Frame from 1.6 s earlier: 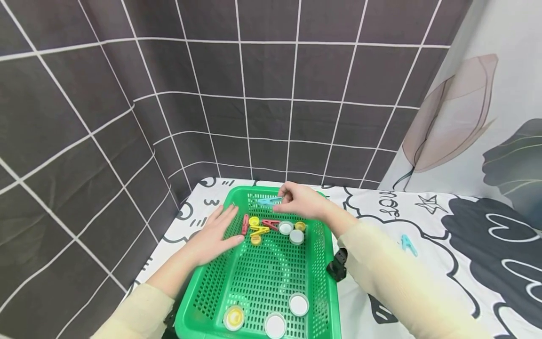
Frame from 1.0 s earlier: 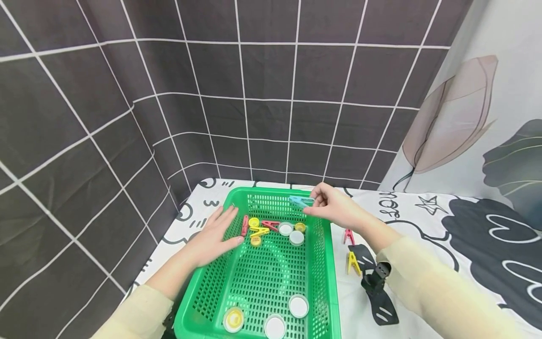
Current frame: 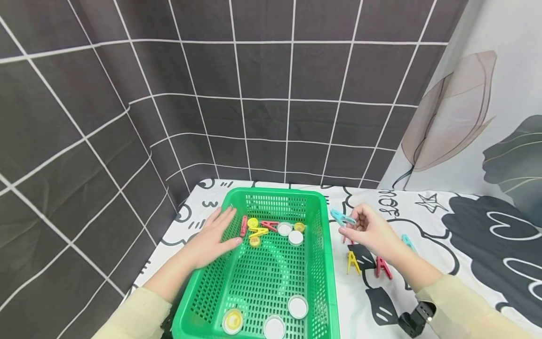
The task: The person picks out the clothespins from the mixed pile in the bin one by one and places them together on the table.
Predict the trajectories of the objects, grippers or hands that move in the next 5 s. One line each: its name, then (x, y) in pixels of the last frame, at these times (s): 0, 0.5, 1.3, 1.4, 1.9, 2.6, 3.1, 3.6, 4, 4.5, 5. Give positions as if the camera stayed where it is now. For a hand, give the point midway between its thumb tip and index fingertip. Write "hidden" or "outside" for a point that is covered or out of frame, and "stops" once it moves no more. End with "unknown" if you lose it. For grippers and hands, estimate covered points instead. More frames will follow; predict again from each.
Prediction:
light blue clothespin: (342, 218) (348, 245) (361, 276) (362, 280) (360, 290) (359, 294) (358, 295) stops
right hand: (351, 227) (357, 256) (366, 287) (367, 291) (364, 301) (362, 309) (362, 309) (364, 295) (360, 274) (352, 249) (327, 226)

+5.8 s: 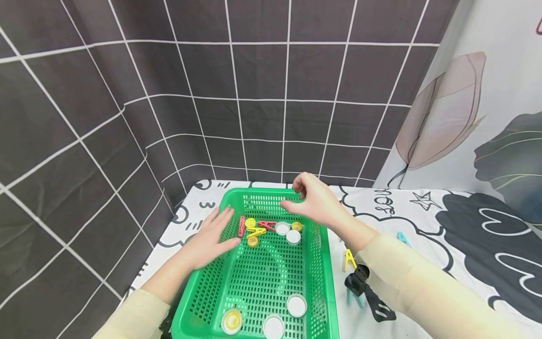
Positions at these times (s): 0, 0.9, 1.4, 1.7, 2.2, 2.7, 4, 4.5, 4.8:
red clothespin: (267, 226) (267, 226) (267, 226) (267, 226) (267, 226) (267, 226) (259, 227) (254, 236) (251, 241)
right hand: (291, 198) (266, 195) (266, 204) (265, 208) (268, 219) (265, 221) (259, 232) (254, 240) (252, 245)

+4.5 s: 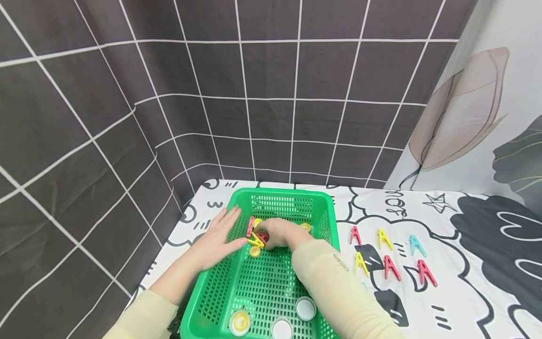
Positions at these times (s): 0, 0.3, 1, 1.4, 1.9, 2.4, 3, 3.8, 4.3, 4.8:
red clothespin: (263, 237) (260, 241) (260, 245) (261, 247) (262, 233) (272, 222) (298, 217) (342, 217) (369, 231) (381, 255)
right hand: (262, 241) (260, 246) (260, 252) (262, 251) (264, 240) (272, 228) (298, 222) (344, 221) (368, 236) (380, 261)

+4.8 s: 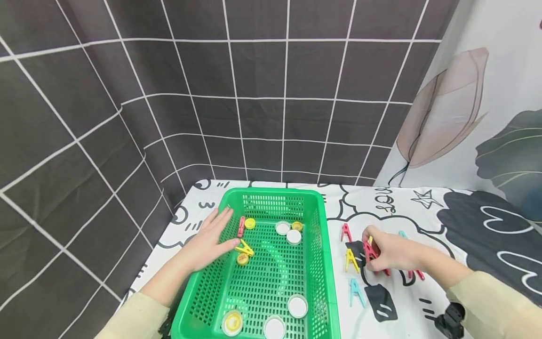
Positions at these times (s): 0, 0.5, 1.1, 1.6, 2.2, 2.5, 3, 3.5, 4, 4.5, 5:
red clothespin: (370, 251) (381, 271) (390, 287) (391, 290) (389, 296) stops
right hand: (369, 257) (381, 279) (388, 295) (387, 300) (379, 277) (368, 256) (341, 237) (311, 225) (283, 216) (264, 213) (254, 226)

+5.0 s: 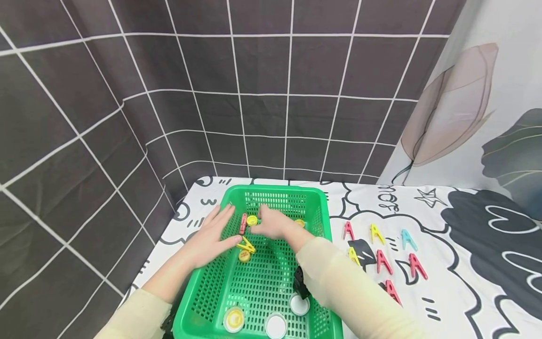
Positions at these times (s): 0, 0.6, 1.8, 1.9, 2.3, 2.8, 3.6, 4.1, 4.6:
yellow clothespin: (247, 246) (247, 246) (241, 245) (241, 245) (242, 245) (242, 240) (262, 206) (281, 200) (309, 200)
right hand: (256, 224) (247, 232) (238, 247) (238, 247) (237, 251) (240, 246) (260, 202) (280, 193) (311, 193)

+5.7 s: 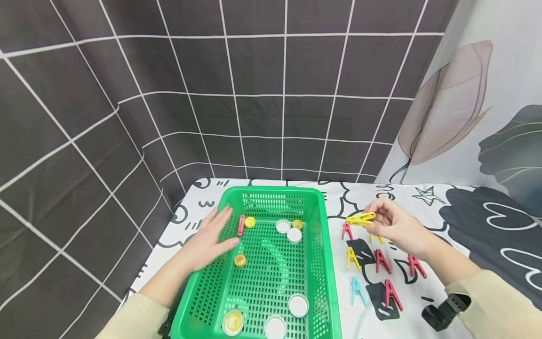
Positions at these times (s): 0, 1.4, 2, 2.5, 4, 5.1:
yellow clothespin: (361, 219) (408, 259) (420, 285) (426, 296) (427, 296) hidden
right hand: (372, 222) (414, 271) (424, 299) (431, 311) (432, 305) (360, 222)

